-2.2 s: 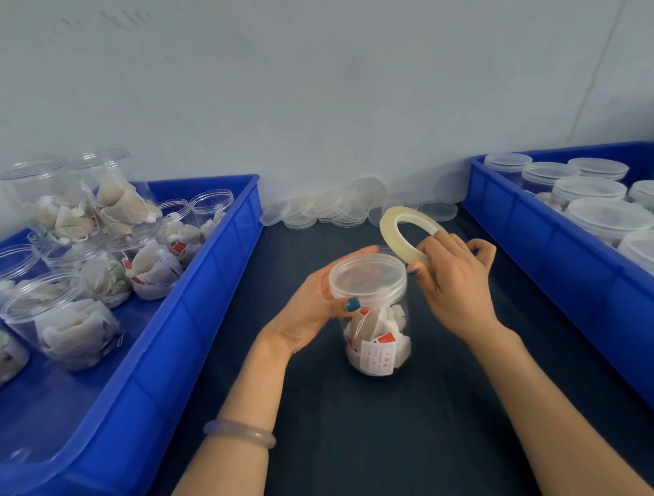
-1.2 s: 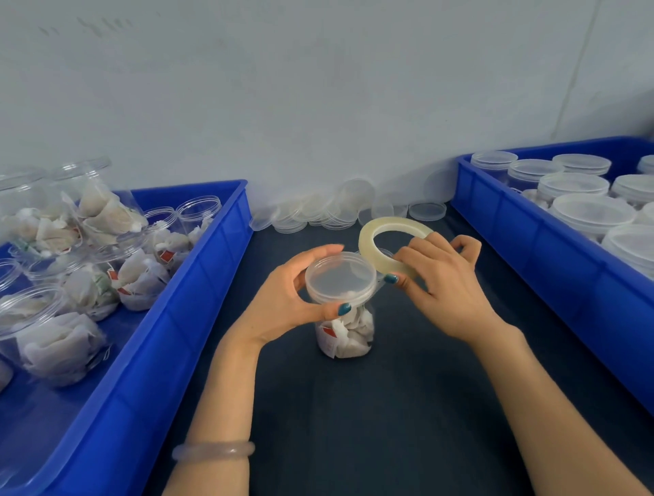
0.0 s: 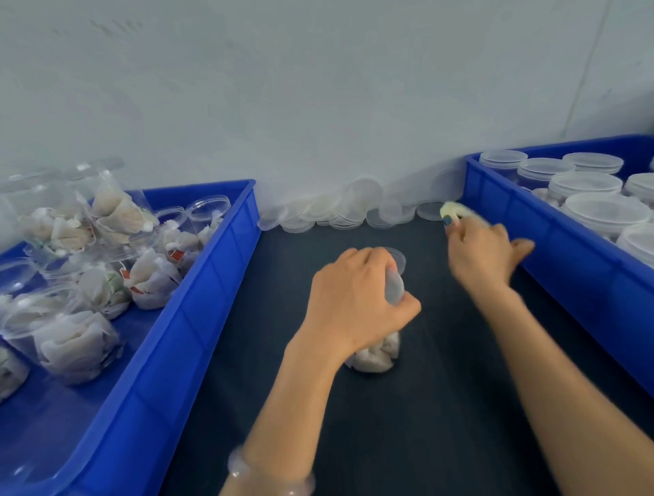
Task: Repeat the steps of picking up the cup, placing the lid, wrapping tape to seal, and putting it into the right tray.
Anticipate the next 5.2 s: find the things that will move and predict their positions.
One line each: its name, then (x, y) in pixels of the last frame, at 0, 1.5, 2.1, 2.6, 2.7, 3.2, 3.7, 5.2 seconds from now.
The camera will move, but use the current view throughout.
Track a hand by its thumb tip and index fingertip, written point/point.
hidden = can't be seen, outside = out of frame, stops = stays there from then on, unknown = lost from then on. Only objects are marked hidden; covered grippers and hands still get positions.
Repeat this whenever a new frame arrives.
roll of clear tape: (460, 215) (414, 288) stops
clear jar of tea bags with label: (374, 325) hidden hidden hidden hidden (453, 314) stops
clear jar of tea bags: (63, 335) (63, 335) (63, 335) (63, 335) (63, 335) (63, 335) (63, 335) (122, 245)

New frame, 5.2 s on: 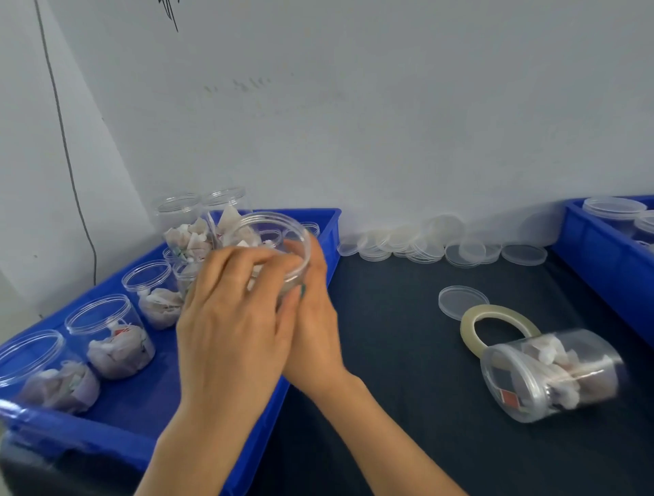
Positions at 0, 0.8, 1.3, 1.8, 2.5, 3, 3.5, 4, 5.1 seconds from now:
clear jar of tea bags with label: (554, 374) (554, 374) (554, 374) (550, 378) outside outside outside stops
clear jar of tea bags: (261, 268) (376, 334) (376, 340) (376, 340) (376, 340) (376, 340) (376, 340) (385, 339) (438, 348)
clear plastic lid: (463, 303) (463, 303) (463, 303) (463, 303) (463, 303) (463, 303) (463, 303) (458, 305) (433, 293)
left hand: (283, 286)/(284, 257) (404, 345)/(356, 292) (482, 367)/(493, 353) (489, 395)/(485, 347) (489, 380)/(483, 348) (481, 374)/(482, 347) (464, 344)/(482, 339) (350, 300)/(362, 291) (467, 313)/(422, 260)
right hand: (248, 292)/(299, 225) (356, 368)/(393, 298) (489, 442)/(453, 393) (535, 418)/(519, 337) outside unknown

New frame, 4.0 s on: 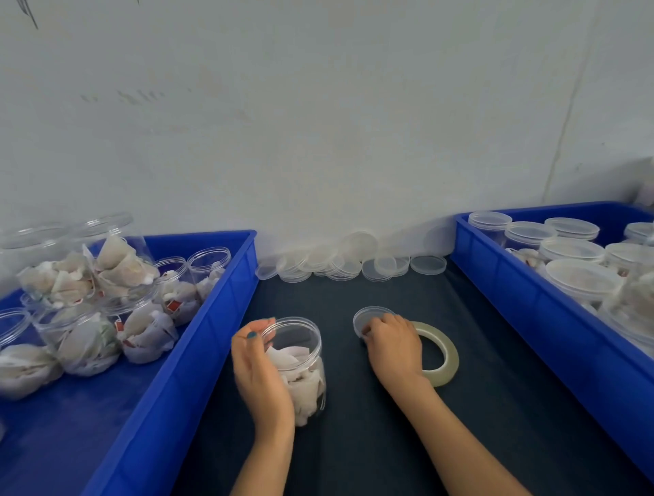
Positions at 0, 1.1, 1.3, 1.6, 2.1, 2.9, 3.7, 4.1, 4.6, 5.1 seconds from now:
roll of clear tape: (427, 354) (427, 354) (427, 354) (427, 354) (427, 354) (427, 354) (417, 338) (394, 325) (396, 326) (413, 320)
clear jar of tea bags: (296, 371) (349, 373) (351, 367) (349, 359) (349, 352) (355, 379) (352, 351) stops
clear plastic lid: (372, 321) (337, 319) (350, 334) (344, 331) (328, 326) (335, 324) (350, 321) stops
left hand: (255, 335)/(268, 323) (366, 338)/(326, 284) (376, 355)/(338, 296) (374, 350)/(334, 295) (354, 326)/(331, 314) (337, 332)/(335, 304) (369, 338)/(334, 293) (373, 339)/(359, 297) (366, 339)/(362, 333) (370, 343)/(368, 342)
right hand: (371, 328)/(370, 326) (352, 362)/(353, 314) (347, 403)/(345, 323) (337, 392)/(343, 318) (328, 380)/(359, 321) (351, 355)/(328, 357) (420, 343)/(419, 345) (394, 346)/(384, 322) (388, 352)/(382, 331) (401, 344)/(397, 320)

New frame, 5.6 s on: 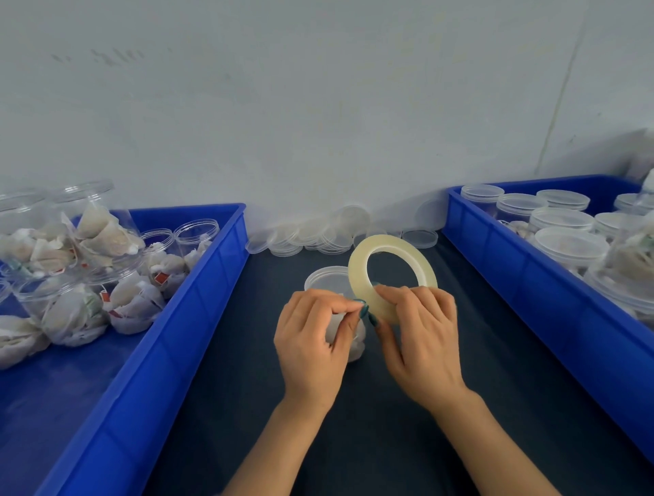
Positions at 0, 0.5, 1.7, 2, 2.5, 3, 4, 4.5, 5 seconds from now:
roll of clear tape: (392, 277) (417, 263) (416, 280) (415, 277) (409, 278) (407, 277) (423, 277) (415, 286) (416, 281)
clear jar of tea bags: (337, 314) (337, 314) (337, 314) (337, 314) (337, 314) (339, 310) (354, 325) stops
clear plastic lid: (332, 282) (332, 282) (332, 282) (332, 282) (332, 282) (338, 282) (351, 297) (350, 296) (357, 294)
left hand: (357, 304)/(350, 307) (353, 304)/(340, 308) (307, 302)/(286, 301) (312, 297)/(294, 289) (327, 310)/(310, 268) (325, 291)/(325, 277) (371, 334)/(352, 269) (374, 319)/(343, 258) (396, 307)/(362, 271)
right hand: (380, 311)/(380, 291) (406, 295)/(412, 295) (380, 293)/(411, 300) (379, 291)/(408, 297) (375, 290)/(400, 292) (378, 289)/(401, 291) (395, 297)/(419, 305) (388, 299)/(399, 304) (405, 301)/(398, 303)

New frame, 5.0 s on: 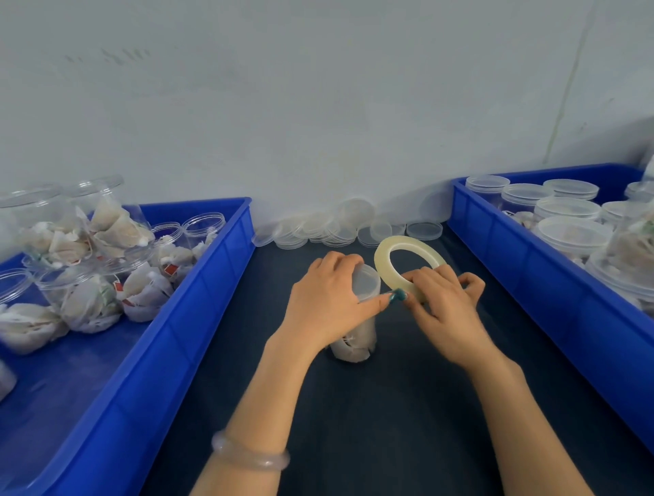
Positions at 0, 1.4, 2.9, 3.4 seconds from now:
roll of clear tape: (411, 268) (407, 274) (398, 273) (409, 263)
clear plastic lid: (356, 282) (350, 295) (360, 290) (361, 284)
left hand: (393, 296)/(362, 261) (348, 326)/(366, 261) (385, 299)/(369, 256) (384, 294)/(368, 260)
right hand: (402, 289)/(396, 292) (387, 295)/(412, 300) (401, 289)/(394, 296) (406, 274)/(402, 291)

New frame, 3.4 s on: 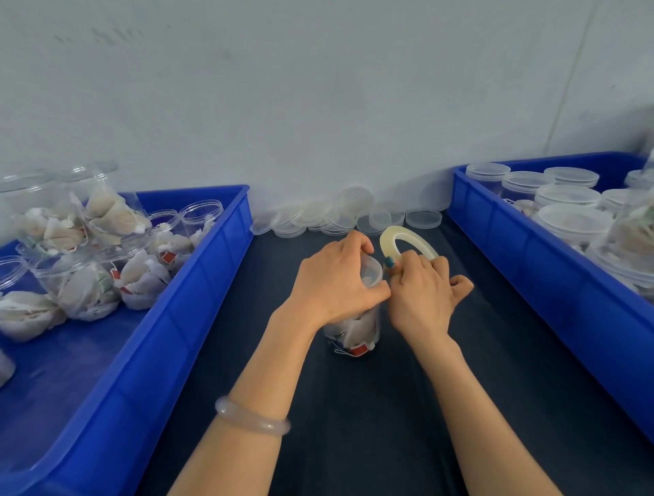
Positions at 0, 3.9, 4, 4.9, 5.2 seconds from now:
roll of clear tape: (410, 251) (395, 299) stops
clear jar of tea bags: (107, 207) (107, 207) (107, 207) (109, 201) (106, 181)
left hand: (385, 281)/(369, 247) (355, 334)/(365, 327) (347, 353)/(356, 340) (98, 209)/(79, 176) (111, 192)/(106, 163)

